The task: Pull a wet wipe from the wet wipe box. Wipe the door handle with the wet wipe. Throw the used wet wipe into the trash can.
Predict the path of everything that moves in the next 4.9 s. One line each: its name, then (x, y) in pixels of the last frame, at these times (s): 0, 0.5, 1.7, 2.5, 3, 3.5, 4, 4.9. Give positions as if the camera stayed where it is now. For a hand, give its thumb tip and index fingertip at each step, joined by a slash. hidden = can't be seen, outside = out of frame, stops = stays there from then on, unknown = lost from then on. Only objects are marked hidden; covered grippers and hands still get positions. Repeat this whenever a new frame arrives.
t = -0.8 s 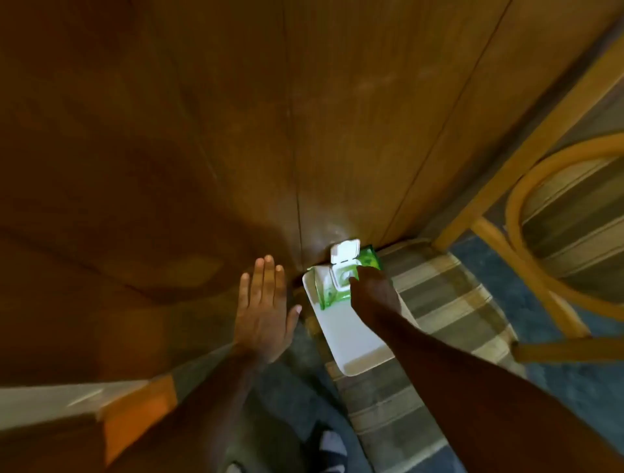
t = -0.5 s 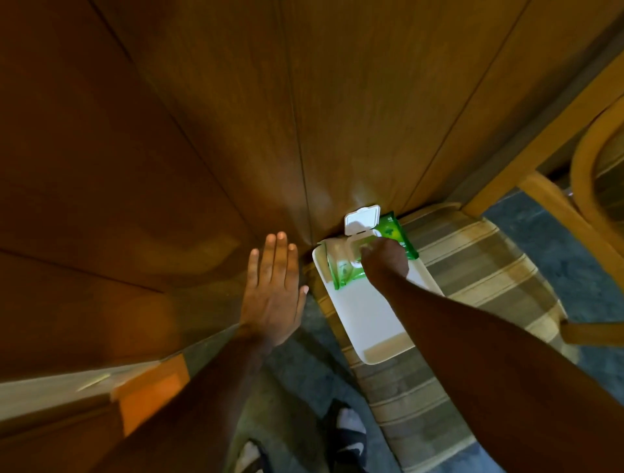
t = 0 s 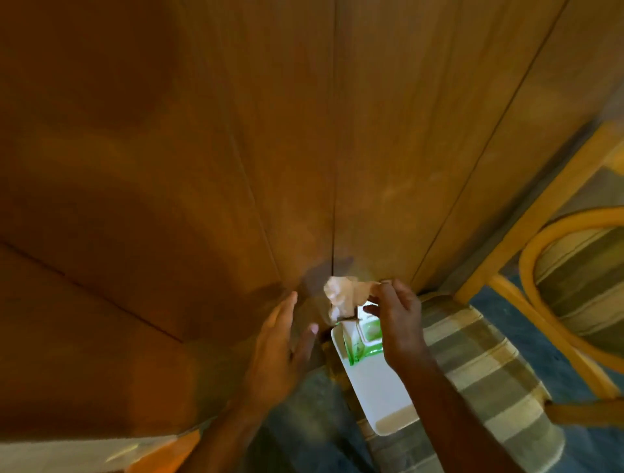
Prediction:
white wet wipe: (346, 295) outside hidden hidden hidden hidden hidden outside
left hand: (316, 322)/(298, 291) outside unknown
right hand: (376, 287)/(366, 290) outside unknown

